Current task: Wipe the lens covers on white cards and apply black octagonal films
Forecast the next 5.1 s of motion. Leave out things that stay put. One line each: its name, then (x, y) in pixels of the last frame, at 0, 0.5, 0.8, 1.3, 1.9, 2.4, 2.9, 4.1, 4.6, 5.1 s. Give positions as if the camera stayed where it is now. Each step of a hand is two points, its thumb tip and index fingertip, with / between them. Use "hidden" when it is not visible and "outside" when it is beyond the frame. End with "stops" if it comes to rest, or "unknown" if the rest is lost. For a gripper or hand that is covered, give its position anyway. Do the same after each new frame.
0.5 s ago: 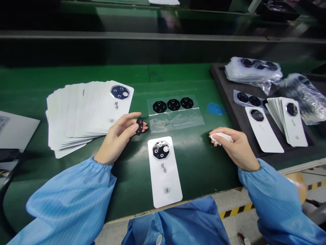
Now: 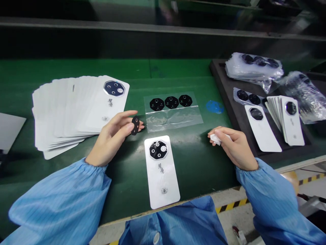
white wiping cloth: (215, 139) (220, 133) stops
black octagonal film: (135, 125) (137, 127) (139, 127) (136, 127) (154, 144) (156, 148) stops
left hand: (133, 123)/(136, 113) (142, 136)/(139, 117) (142, 137)/(135, 117) (143, 134)/(131, 113) (161, 156)/(155, 126) (158, 158)/(158, 132) (157, 158)/(158, 130) (156, 157)/(153, 124) (155, 157)/(151, 124) (158, 154)/(153, 123)
right hand: (214, 132)/(209, 137) (211, 132)/(209, 126) (169, 159)/(164, 134) (166, 163)/(161, 134) (165, 163)/(162, 133) (165, 164)/(162, 134) (165, 164)/(162, 136) (166, 165)/(163, 148) stops

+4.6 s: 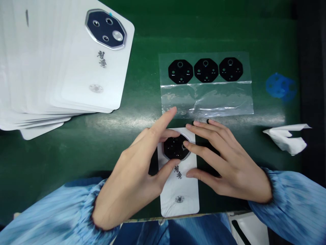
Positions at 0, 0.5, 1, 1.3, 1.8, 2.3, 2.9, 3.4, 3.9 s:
white phone back cover: (178, 171) (178, 171) (178, 171) (178, 171) (178, 171) (178, 171) (175, 168) (175, 184) (175, 174)
black octagonal film: (176, 147) (175, 147) (175, 146) (174, 146) (171, 147) (167, 148) (160, 151) (158, 158) hidden
left hand: (173, 158)/(173, 109) (177, 156)/(178, 108) (175, 157)/(177, 108) (175, 157)/(177, 107) (175, 157)/(175, 106) (174, 160)/(172, 110) (174, 164)/(164, 113) (169, 155)/(164, 123) (141, 129)/(145, 118)
right hand: (188, 171)/(185, 146) (187, 170)/(185, 146) (187, 170)/(185, 143) (188, 169)/(194, 124) (188, 169)/(185, 135) (182, 166)/(172, 155) (187, 161)/(188, 116) (191, 168)/(193, 114) (186, 170)/(184, 135)

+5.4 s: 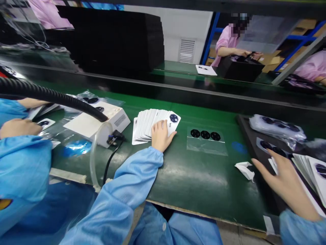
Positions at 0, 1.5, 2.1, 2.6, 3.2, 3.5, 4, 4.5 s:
white phone back cover: (169, 127) (191, 185) stops
blue protective film: (174, 118) (193, 166) (193, 166) (193, 166) (193, 166) (194, 166) (189, 177) (204, 149)
left hand: (174, 131)/(170, 123) (195, 158)/(191, 156) (197, 160)/(194, 157) (195, 160)/(193, 157) (192, 163)/(190, 158) (191, 168)/(189, 163) (183, 179)/(180, 179) (197, 143)/(194, 143)
right hand: (254, 159)/(262, 149) (194, 187)/(201, 151) (194, 187)/(202, 152) (194, 187)/(202, 152) (193, 188)/(203, 150) (193, 187)/(203, 151) (193, 188)/(192, 158) (192, 189)/(194, 155)

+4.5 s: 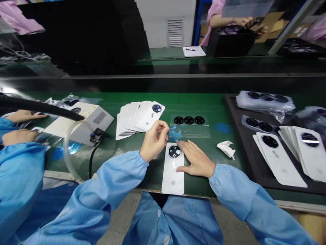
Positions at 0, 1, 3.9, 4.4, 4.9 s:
white phone back cover: (174, 168) (174, 168) (23, 213) (26, 219) (83, 230)
blue protective film: (175, 133) (227, 129) hidden hidden hidden
left hand: (170, 128)/(171, 129) (179, 131)/(177, 130) outside outside (49, 225)/(59, 206)
right hand: (175, 172)/(175, 141) (175, 172)/(175, 140) (182, 157)/(181, 137) unknown

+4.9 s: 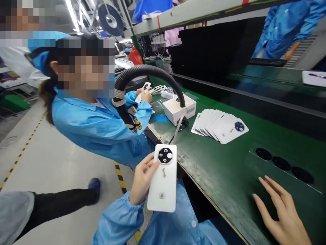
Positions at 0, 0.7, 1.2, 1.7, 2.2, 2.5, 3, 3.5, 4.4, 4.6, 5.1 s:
white phone back cover: (163, 178) (251, 211) (251, 213) (253, 212) (255, 211) (254, 210) (251, 211) (252, 207) (259, 202) (260, 201) (256, 207)
left hand: (161, 161)/(158, 152) (254, 184)/(242, 165) (251, 184)/(238, 161) (250, 185)/(237, 160) (249, 187)/(242, 163) (247, 186)/(240, 162) (244, 184)/(233, 159) (241, 184)/(241, 160) (238, 183)/(246, 158) (239, 182)/(246, 158) (243, 181)/(236, 156)

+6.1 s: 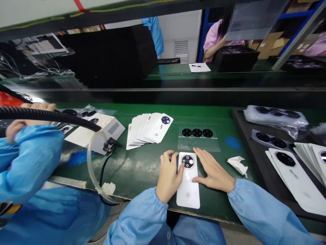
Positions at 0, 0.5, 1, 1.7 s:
left hand: (183, 161)/(181, 152) (188, 131)/(184, 127) (191, 132)/(187, 127) (191, 132)/(189, 126)
right hand: (191, 180)/(194, 149) (192, 150)/(195, 133) (192, 148)/(195, 133) (194, 146)/(194, 135)

